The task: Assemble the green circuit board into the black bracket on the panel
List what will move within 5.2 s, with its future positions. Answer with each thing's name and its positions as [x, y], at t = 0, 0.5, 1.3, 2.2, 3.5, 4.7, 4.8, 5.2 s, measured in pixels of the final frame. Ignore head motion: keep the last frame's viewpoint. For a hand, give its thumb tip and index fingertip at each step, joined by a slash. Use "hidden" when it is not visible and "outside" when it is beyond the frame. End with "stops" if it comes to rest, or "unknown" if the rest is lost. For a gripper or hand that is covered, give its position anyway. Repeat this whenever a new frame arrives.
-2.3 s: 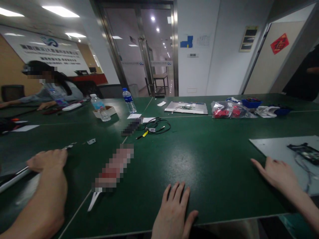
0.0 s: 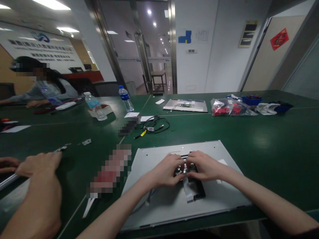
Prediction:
left hand: [184, 176]/[185, 172] [183, 175]/[184, 172] [183, 178]/[186, 173] [185, 180]/[186, 173] stops
right hand: [189, 175]/[189, 170] [189, 179]/[186, 171] stops

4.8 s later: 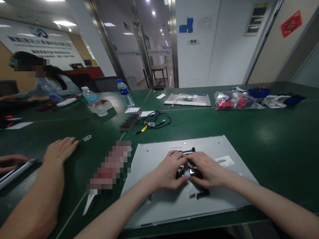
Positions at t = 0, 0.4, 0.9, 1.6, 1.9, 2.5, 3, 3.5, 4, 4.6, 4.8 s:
left hand: [187, 180]/[188, 170] [186, 180]/[188, 170] [187, 178]/[186, 170] [187, 176]/[186, 170] [187, 173]/[186, 169] [186, 173]/[187, 169] [186, 171]/[187, 169] [186, 173]/[187, 170] [187, 177]/[187, 169] [186, 173]/[187, 169] [186, 173]/[188, 169]
right hand: [191, 179]/[186, 164] [192, 179]/[186, 164] [193, 178]/[185, 163] [189, 179]/[183, 159] stops

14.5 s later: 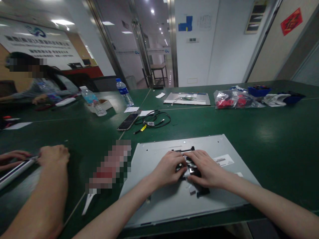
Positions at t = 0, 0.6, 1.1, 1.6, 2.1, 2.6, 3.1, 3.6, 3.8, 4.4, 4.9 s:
left hand: [185, 169]/[186, 169] [186, 170]/[186, 170] [186, 170]/[186, 169] [185, 174]/[186, 169] [185, 174]/[186, 169] [186, 176]/[186, 170] [186, 181]/[188, 169] [187, 179]/[189, 167] [186, 178]/[188, 168] stops
right hand: [190, 177]/[183, 158] [189, 178]/[182, 158] [190, 178]/[183, 158] [191, 180]/[182, 159] [191, 177]/[187, 168] [191, 178]/[187, 172] [194, 179]/[187, 172] [194, 178]/[187, 171] [194, 178]/[186, 170] [191, 174]/[187, 169] [190, 173]/[187, 162]

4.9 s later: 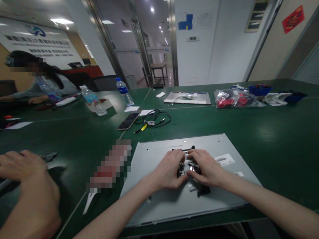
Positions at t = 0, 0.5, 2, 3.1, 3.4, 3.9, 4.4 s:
left hand: [187, 176]/[185, 166] [187, 175]/[185, 166] [187, 180]/[189, 167] [187, 180]/[190, 165] [188, 183]/[191, 165] [191, 182]/[190, 164] [188, 181]/[189, 167]
right hand: [190, 172]/[187, 162] [189, 175]/[184, 168] [193, 177]/[187, 171] [190, 187]/[185, 171] [191, 175]/[185, 169] stops

